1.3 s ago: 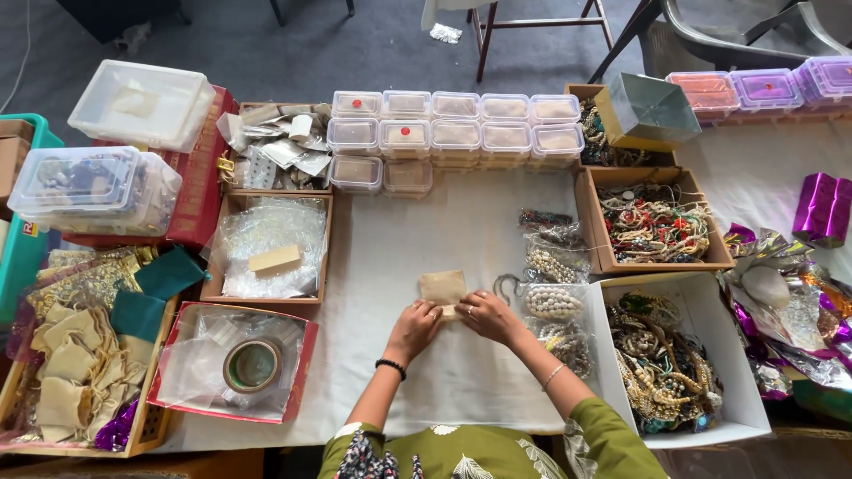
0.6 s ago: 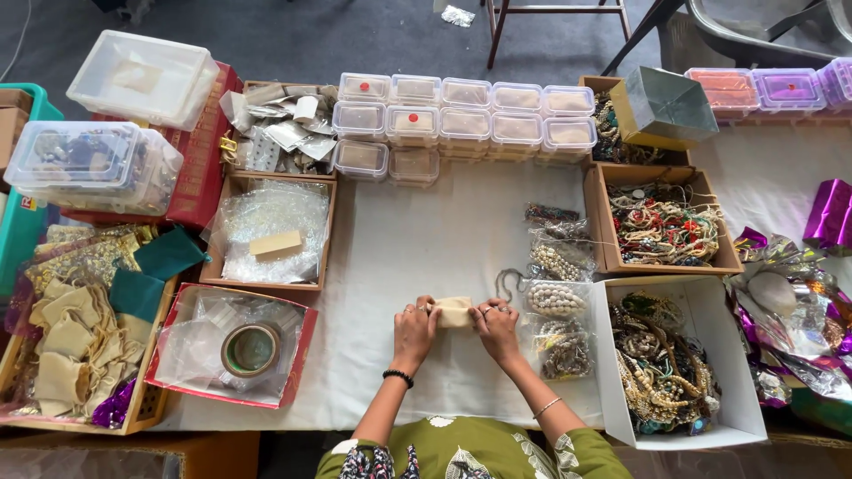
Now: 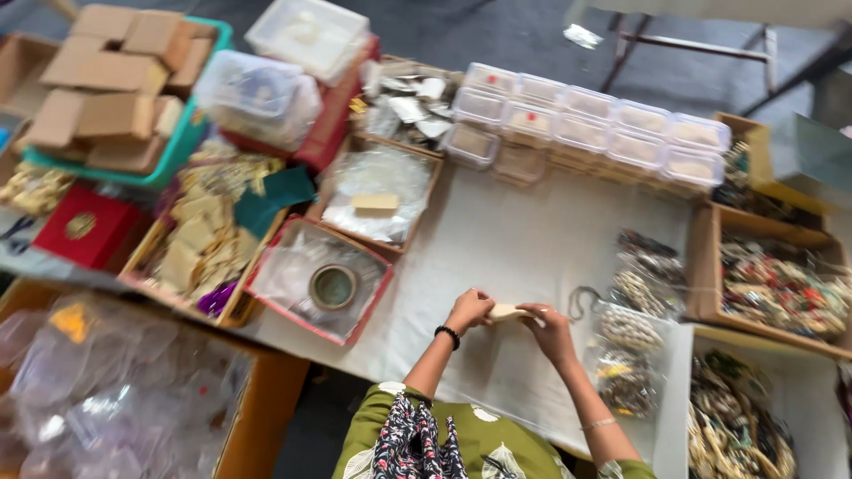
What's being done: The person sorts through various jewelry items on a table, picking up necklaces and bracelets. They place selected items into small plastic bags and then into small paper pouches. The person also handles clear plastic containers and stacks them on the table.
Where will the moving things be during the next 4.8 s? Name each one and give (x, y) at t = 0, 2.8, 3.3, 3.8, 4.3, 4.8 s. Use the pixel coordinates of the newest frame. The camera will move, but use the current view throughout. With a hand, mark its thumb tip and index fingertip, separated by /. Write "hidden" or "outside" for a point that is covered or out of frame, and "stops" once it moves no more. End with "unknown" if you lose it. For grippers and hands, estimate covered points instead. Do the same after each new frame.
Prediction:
beige cloth pouch: (507, 314) (508, 328) (507, 333) (525, 385) (534, 319) (532, 313)
small clear plastic container: hidden (276, 288) (511, 308) (515, 309) (532, 332) (532, 334)
left hand: (490, 300)/(485, 296) (326, 344)/(319, 318) (480, 327)/(490, 292) (496, 322)/(484, 273) (519, 350)/(517, 288) (515, 319)/(512, 292)
right hand: (521, 319)/(521, 305) (522, 331)/(518, 329) (527, 336)/(527, 323) (554, 381)/(549, 368) (548, 309)/(551, 306) (552, 304)/(571, 287)

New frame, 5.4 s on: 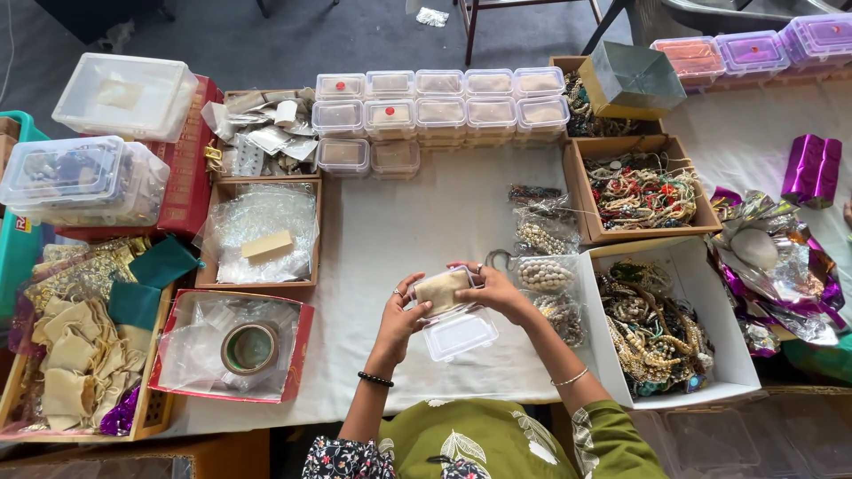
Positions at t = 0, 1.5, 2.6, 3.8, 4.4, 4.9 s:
small clear plastic container: (450, 310) (431, 253) (397, 144) stops
thin dark beaded necklace: (497, 258) (497, 258) (497, 258) (431, 261) stops
left hand: (429, 304)/(423, 274) (404, 279)/(387, 256) (381, 304)/(383, 292) (412, 259)/(423, 263) (409, 257)/(441, 255) (415, 258)/(447, 254)
right hand: (456, 297)/(450, 267) (447, 261)/(453, 249) (405, 192)/(416, 182) (492, 269)/(491, 268) (474, 276)/(481, 257) (469, 280)/(466, 251)

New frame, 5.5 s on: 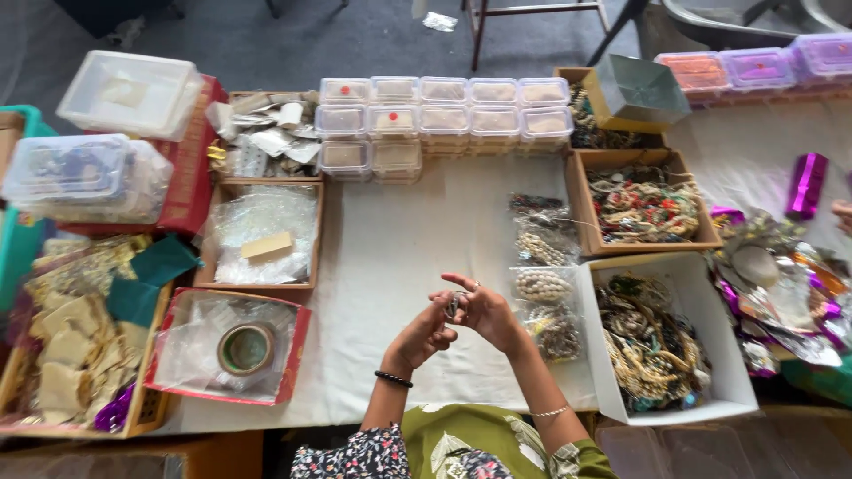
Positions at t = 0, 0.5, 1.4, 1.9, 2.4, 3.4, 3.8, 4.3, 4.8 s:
thin dark beaded necklace: (453, 306) (449, 308) (479, 287) (493, 291) (483, 287) (456, 273) (453, 272) (456, 274) (461, 276)
small clear plastic bag: hidden hidden hidden hidden (203, 267) (428, 265) (426, 268) (430, 266) (440, 294)
left hand: (442, 292)/(458, 304) (450, 292)/(454, 311) (310, 281)/(305, 289) (243, 300)/(246, 304) (229, 307)/(230, 307) (430, 286)/(423, 290) (431, 291)/(424, 292) (443, 296)/(438, 285) (442, 320)/(452, 275)
right hand: (471, 289)/(444, 277) (459, 308)/(446, 295) (471, 298)/(475, 293) (484, 302)/(492, 296) (474, 295)/(484, 281) (437, 282)/(455, 261) (439, 278)/(436, 279) (440, 276)/(442, 278) (440, 294)/(439, 287)

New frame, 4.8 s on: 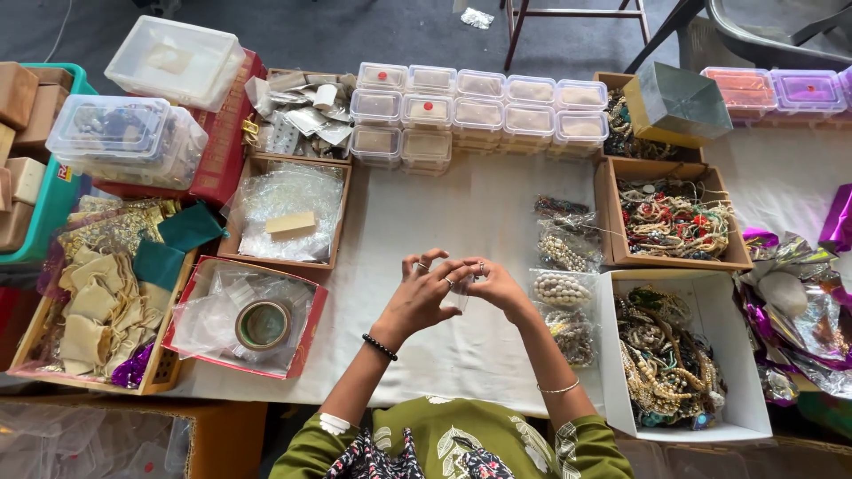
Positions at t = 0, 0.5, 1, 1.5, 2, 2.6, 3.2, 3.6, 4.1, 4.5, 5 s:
small clear plastic bag: (457, 286) (442, 286) (455, 276) (457, 270) (463, 270) (467, 272) (466, 273) (469, 271) (466, 262) (473, 266) (471, 267)
left hand: (456, 312)/(472, 268) (455, 302)/(446, 269) (468, 292)/(452, 261) (470, 285)/(451, 256) (476, 284)/(460, 256) (483, 279)/(470, 250) (483, 278)/(473, 249) (488, 275)/(471, 243) (452, 252)/(458, 250) (456, 260)/(456, 259) (468, 274)/(460, 253)
right hand: (456, 287)/(455, 280) (471, 272)/(470, 266) (469, 278)/(467, 267) (471, 270)/(470, 253) (474, 264)/(472, 250) (478, 265)/(475, 256) (509, 274)/(477, 261) (481, 271)/(478, 260) (488, 256)/(485, 251) (493, 257)/(489, 262) (491, 253)/(491, 265)

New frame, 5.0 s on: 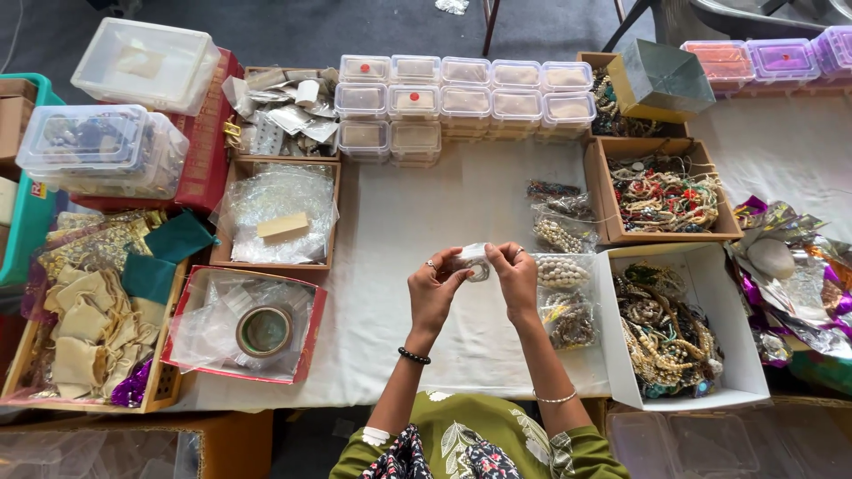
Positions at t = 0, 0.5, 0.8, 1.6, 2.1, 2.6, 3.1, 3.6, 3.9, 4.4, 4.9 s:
thin dark beaded necklace: (475, 270) (453, 279) (458, 277) (485, 265) (488, 268) (490, 270) (502, 279) (460, 303) (449, 298) hidden hidden
small clear plastic bag: (473, 262) (453, 276) (457, 273) (485, 262) (488, 264) (490, 266) (500, 277) (458, 301) (448, 297) hidden hidden
beige cloth pouch: hidden hidden hidden (99, 303) (87, 303) (77, 312) (408, 274) (406, 270) (412, 272) (420, 283) (456, 296)
left hand: (470, 269)/(461, 249) (445, 270)/(441, 262) (389, 264)/(387, 258) (154, 298)/(140, 279) (141, 306)/(134, 297) (119, 313)/(90, 287) (433, 306)/(436, 283) (427, 293)/(424, 291) (428, 288)/(427, 284) (455, 295)/(453, 293) (444, 285)/(444, 279)
right hand: (491, 246)/(491, 258) (460, 274)/(461, 264) (467, 270)/(467, 265) (495, 257)/(498, 255) (498, 259)/(501, 257) (500, 263)/(502, 261) (517, 276)/(516, 273) (474, 297)/(471, 296) (460, 289)/(463, 289) (459, 289)/(460, 282) (468, 291)/(468, 278)

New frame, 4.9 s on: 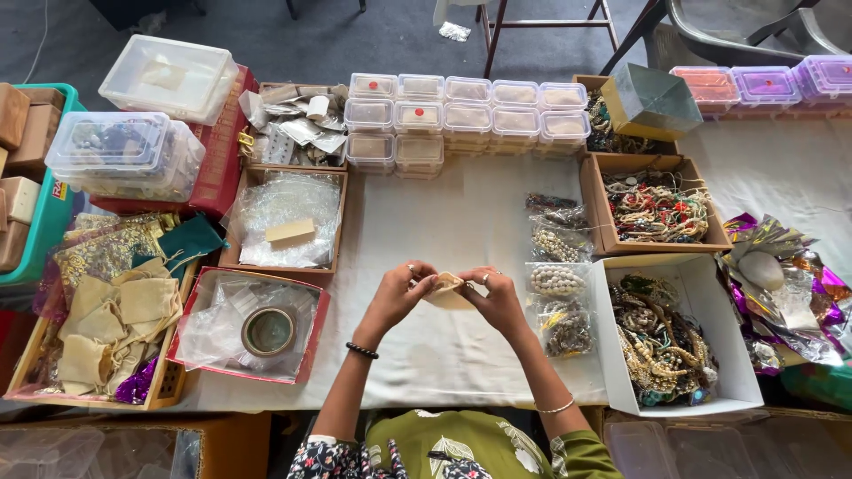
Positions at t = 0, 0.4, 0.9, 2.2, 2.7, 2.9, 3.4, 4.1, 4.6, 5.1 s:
beige cloth pouch: (447, 291) (459, 299) (466, 307) (523, 266) (461, 284) (455, 254) (458, 268) (458, 256) (461, 254) (458, 246)
left hand: (435, 280)/(436, 275) (438, 294)/(439, 278) (453, 302)/(459, 297) (396, 282)/(420, 274) (446, 282)/(445, 270) (441, 268)/(443, 265) (426, 301)/(425, 287) (444, 288)/(444, 283) (448, 269)/(450, 262) (444, 270)/(445, 260)
right hand: (460, 289)/(459, 276) (482, 286)/(481, 271) (482, 321)/(482, 307) (507, 272)/(502, 267) (480, 274)/(477, 268) (483, 271)/(478, 268) (488, 292)/(487, 281) (464, 295)/(461, 282) (472, 270)/(473, 262) (471, 271)/(470, 262)

